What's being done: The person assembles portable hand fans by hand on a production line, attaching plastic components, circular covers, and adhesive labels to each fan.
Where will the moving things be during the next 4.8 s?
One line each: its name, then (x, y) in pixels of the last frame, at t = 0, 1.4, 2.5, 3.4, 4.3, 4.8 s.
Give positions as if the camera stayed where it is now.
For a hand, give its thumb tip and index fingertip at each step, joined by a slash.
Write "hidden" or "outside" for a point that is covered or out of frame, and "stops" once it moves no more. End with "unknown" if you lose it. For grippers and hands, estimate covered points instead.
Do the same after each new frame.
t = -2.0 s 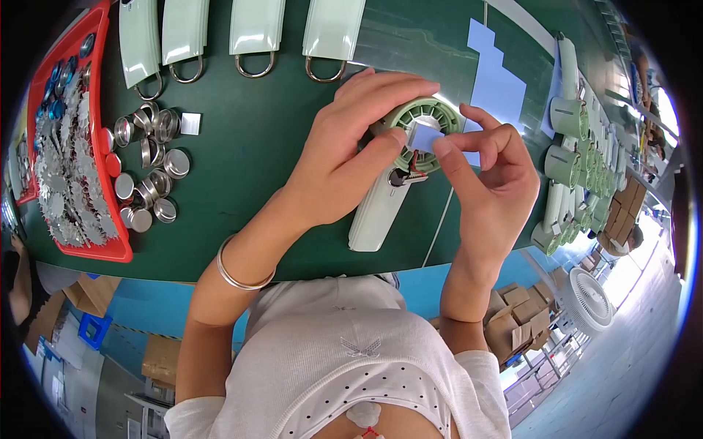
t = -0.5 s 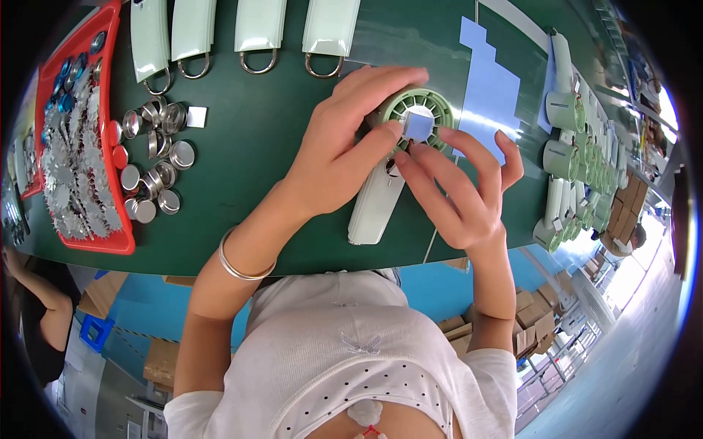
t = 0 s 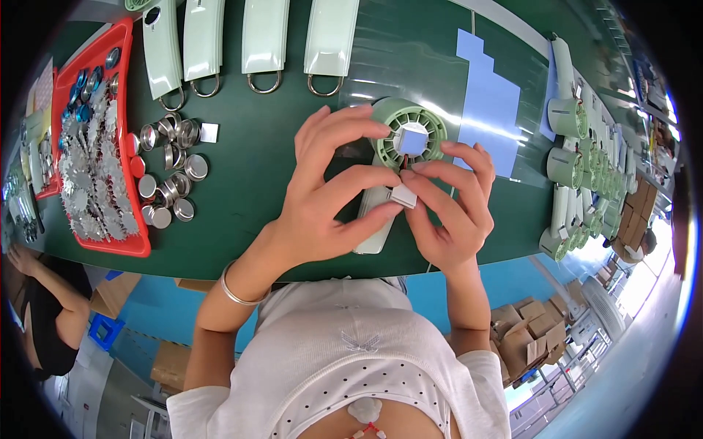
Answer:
mint green hand fan: (387, 181) (388, 198) (385, 203) (391, 198) (393, 192) (389, 192)
white square wired chip: (403, 196) (419, 145) (419, 141) (420, 144) stops
left hand: (381, 202)/(386, 180) (404, 181)/(416, 103) (404, 180)/(419, 105) (399, 176)/(419, 106) (400, 181)/(414, 110) (394, 178)/(412, 106)
right hand: (415, 195)/(408, 176) (423, 161)/(429, 132) (429, 156)/(431, 130) (418, 160)/(442, 130) (415, 169)/(449, 112) (407, 166)/(437, 110)

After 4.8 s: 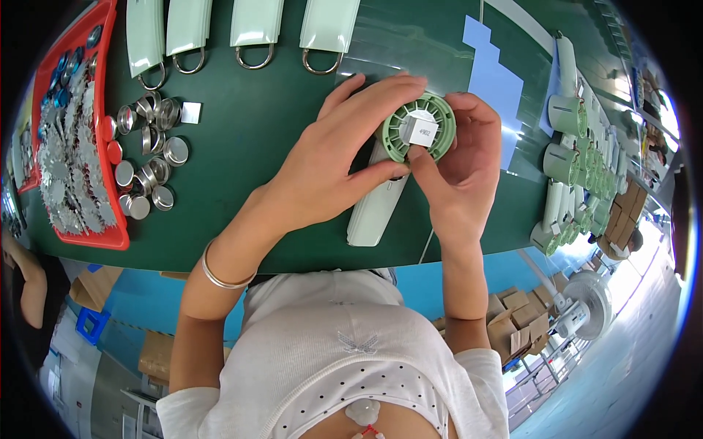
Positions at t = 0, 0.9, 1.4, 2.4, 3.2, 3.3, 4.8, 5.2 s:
blue square adhesive pad: hidden hidden hidden (532, 104) (424, 145) (424, 145) (427, 135) (423, 135)
right hand: (410, 154)/(446, 97) (523, 87)/(527, 83) (523, 86)/(525, 84) (530, 106)/(553, 129) (433, 147)/(483, 159) (433, 146)/(483, 158) (439, 148)/(460, 144) (486, 154)/(499, 140)

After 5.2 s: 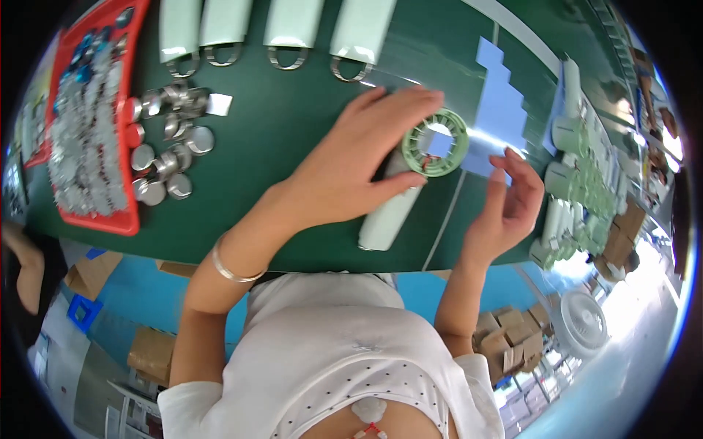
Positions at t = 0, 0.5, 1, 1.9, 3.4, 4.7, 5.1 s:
mint green hand fan: (405, 176) (414, 181) (414, 181) (408, 178) (454, 14) stops
round silver metal cap: hidden hidden (177, 152) (418, 136) outside stops
left hand: (412, 179)/(439, 102) (187, 170)/(160, 151) (198, 164)/(177, 136) (416, 157)/(437, 127) (341, 151)/(349, 129) (53, 113)/(42, 110) (66, 100)/(65, 102)
right hand: (495, 170)/(508, 157) (507, 196)/(516, 186) (419, 208)/(463, 183) (358, 207)/(424, 172) (487, 49)/(551, 55) (485, 179)/(478, 108) (475, 196)/(496, 152)

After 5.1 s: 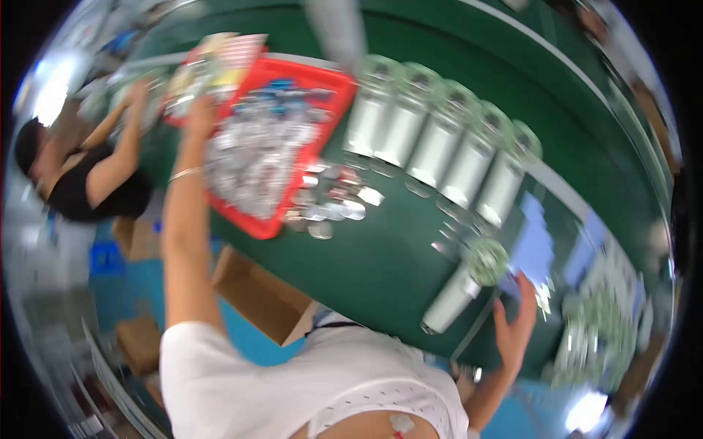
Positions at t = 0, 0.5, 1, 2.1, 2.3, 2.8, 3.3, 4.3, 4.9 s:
silver toothed disc: hidden hidden hidden hidden hidden (261, 194) (317, 191) (482, 257) (483, 254)
left hand: (218, 104)/(214, 105) (263, 119)/(268, 112) (392, 229)/(406, 224) (408, 251)/(417, 236) (335, 223)/(336, 209) (268, 200)/(260, 181) (305, 184)/(312, 167) (475, 256)/(475, 248) (478, 249)/(478, 241)
right hand: (498, 305)/(518, 272) (530, 299)/(541, 287) (545, 272)/(548, 270) (549, 282)/(553, 283) (558, 289)/(562, 289) (561, 286)/(564, 288) (558, 290)/(562, 292) (551, 284)/(556, 289) unknown

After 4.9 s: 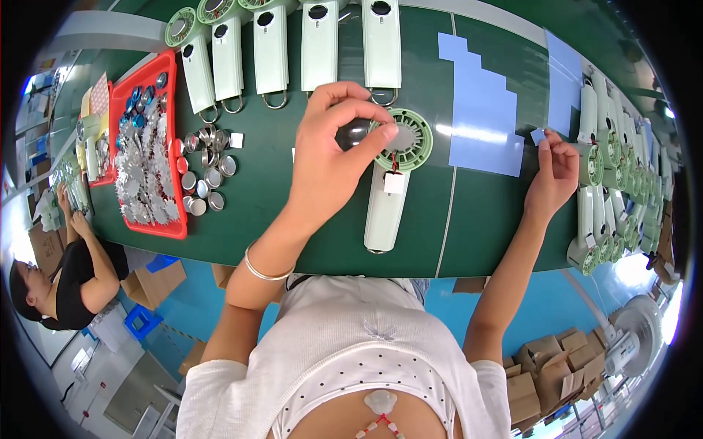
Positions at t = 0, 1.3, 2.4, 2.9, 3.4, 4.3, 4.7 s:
silver toothed disc: (402, 137) (380, 211) (395, 198) (406, 155) (416, 152) (418, 146) (424, 151)
left hand: (391, 133)/(385, 122) (368, 210)/(372, 210) (380, 198)/(381, 195) (395, 144)/(394, 137) (407, 144)/(403, 137) (412, 138)/(409, 109) (419, 140)/(420, 114)

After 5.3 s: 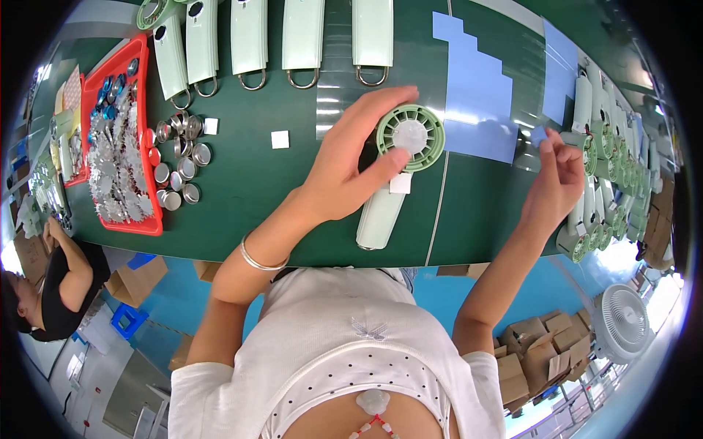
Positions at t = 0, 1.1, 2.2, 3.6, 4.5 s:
small silver square plate: (280, 139) (280, 139) (280, 139) (409, 186) (412, 138)
blue square adhesive pad: (538, 136) (401, 141) (407, 140) (406, 140) hidden
left hand: (400, 146)/(413, 98) (384, 159)/(415, 107) (387, 160)/(415, 106) (383, 192)/(391, 119) (393, 169)/(404, 106)
right hand: (543, 142)/(554, 159) (429, 150)/(457, 160) (428, 156)/(444, 149) (412, 198)/(425, 175) (414, 157)/(427, 130)

